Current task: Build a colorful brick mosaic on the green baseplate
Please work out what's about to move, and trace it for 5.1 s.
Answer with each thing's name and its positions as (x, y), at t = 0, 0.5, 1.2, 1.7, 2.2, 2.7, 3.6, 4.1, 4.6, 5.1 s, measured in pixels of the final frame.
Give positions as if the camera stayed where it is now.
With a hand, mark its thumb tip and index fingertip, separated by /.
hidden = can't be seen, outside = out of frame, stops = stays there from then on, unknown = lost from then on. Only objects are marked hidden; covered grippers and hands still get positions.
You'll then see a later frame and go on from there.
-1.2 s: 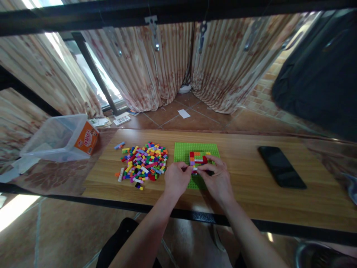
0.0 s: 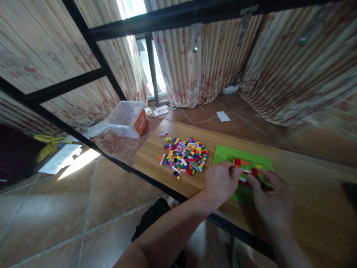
small yellow brick: hidden hidden (194, 168) (219, 165) (236, 170) (254, 180) hidden hidden hidden hidden
dark purple brick: hidden hidden hidden (214, 162) (229, 167) (220, 165) (220, 168) (220, 169) (222, 170) (229, 172)
left hand: (242, 169)/(237, 173) (176, 133)/(182, 136) (187, 139)/(190, 146) (218, 166)/(220, 165) (237, 173)/(233, 176) (226, 169)/(227, 173) (226, 172)/(227, 175) (226, 173)/(228, 176) (227, 173)/(229, 178) (228, 173)/(232, 173)
right hand: (251, 175)/(256, 171) (188, 183)/(185, 181) (196, 170)/(196, 169) (220, 167)/(219, 165) (239, 169)/(232, 171) (258, 180)/(254, 181) (249, 180)/(243, 183) (248, 178)/(248, 180) (250, 173)/(254, 170) (249, 173)/(251, 168)

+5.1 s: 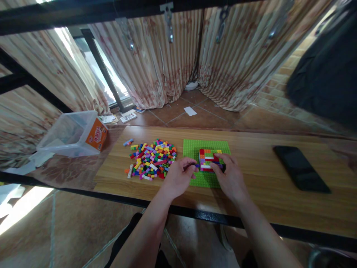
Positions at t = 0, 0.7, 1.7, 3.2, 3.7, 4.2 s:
dark purple brick: (196, 165) (202, 164) (200, 167) (205, 166) (207, 166) (208, 162)
left hand: (195, 167)/(199, 166) (204, 168)/(205, 168) (199, 168)/(202, 169) (203, 167)/(203, 168) (203, 165)/(203, 167) (209, 164)/(203, 166)
right hand: (212, 161)/(214, 156) (207, 165)/(203, 166) (220, 166)/(218, 166) (209, 167)/(209, 168) (211, 168)/(211, 169) (220, 162)/(218, 157)

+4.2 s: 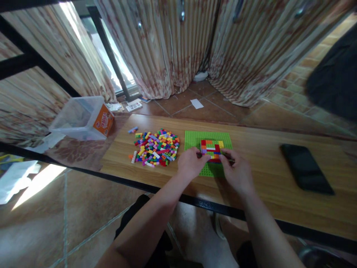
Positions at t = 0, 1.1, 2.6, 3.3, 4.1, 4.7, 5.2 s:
long red brick: hidden (166, 149) (204, 161) (207, 161) (208, 160) (214, 160) (215, 159)
left hand: (210, 156)/(203, 158) (165, 152)/(168, 152) (206, 167)/(209, 151) (202, 163)/(205, 150) (195, 154)/(200, 147) (200, 156)/(202, 150) (209, 156)/(202, 149)
right hand: (221, 155)/(220, 150) (222, 155)/(223, 154) (208, 166)/(204, 160) (209, 165)/(209, 160) (212, 163)/(209, 160) (221, 161)/(219, 162) (219, 160)/(219, 160)

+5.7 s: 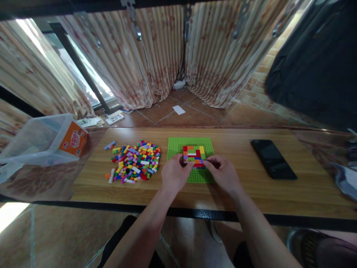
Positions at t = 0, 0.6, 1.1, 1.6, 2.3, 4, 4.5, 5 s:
small red brick: hidden hidden hidden hidden (143, 181) (140, 231) (139, 232) (159, 205)
left hand: (192, 162)/(186, 160) (192, 162)/(186, 162) (180, 154)/(185, 157) (206, 184)/(206, 189) (196, 175)/(196, 191) unknown
right hand: (205, 160)/(206, 162) (205, 160)/(205, 162) (202, 160)/(202, 161) (156, 183)/(155, 184) (143, 181)/(143, 180) (141, 229)/(137, 234) (140, 227)/(137, 232) (162, 204)/(160, 205)

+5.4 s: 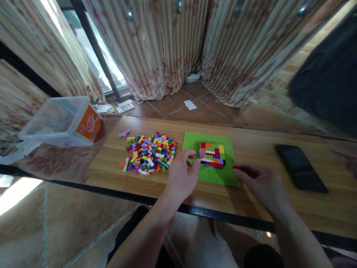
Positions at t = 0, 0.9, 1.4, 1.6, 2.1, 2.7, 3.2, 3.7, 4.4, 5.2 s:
green baseplate with brick mosaic: (209, 156) (209, 156) (209, 156) (209, 156) (223, 158) (227, 173) (229, 176) (221, 174) (216, 170) (212, 169)
small red brick: (234, 167) (223, 164) (222, 165) (223, 165) hidden hidden hidden hidden hidden hidden
left hand: (198, 160)/(198, 156) (202, 171)/(202, 154) (201, 170)/(203, 155) (202, 169)/(203, 155) (236, 192)/(240, 182) (224, 167)/(221, 159) (219, 174)/(220, 168) (225, 174)/(214, 157) (208, 162)/(208, 152) (133, 149)/(134, 147)
right hand: (232, 169)/(231, 167) (222, 164)/(223, 164) (221, 164)/(224, 166) (224, 164)/(224, 163) (259, 149)/(252, 151) (249, 153)/(243, 152) (239, 151)/(234, 150) (231, 156)/(232, 154) (219, 158)/(224, 154) (218, 157)/(223, 155)

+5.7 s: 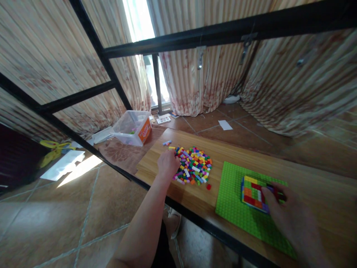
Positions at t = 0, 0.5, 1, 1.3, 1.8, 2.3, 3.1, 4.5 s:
long red brick: hidden hidden (176, 154) (202, 159) (253, 176) (251, 175) (252, 178) (254, 179)
left hand: (175, 157)/(176, 156) (175, 153)/(176, 152) (174, 157)/(174, 154) (199, 164)/(202, 162) (245, 174)/(254, 176) (244, 172)/(252, 174) (246, 174)/(251, 178) (209, 158)/(214, 160)
right hand: (263, 187)/(267, 186) (264, 186)/(268, 184) (266, 186)/(268, 183) (280, 185)/(278, 182) (271, 180)/(261, 172) (263, 176)/(253, 176) (262, 178)/(253, 177) (264, 180)/(259, 182)

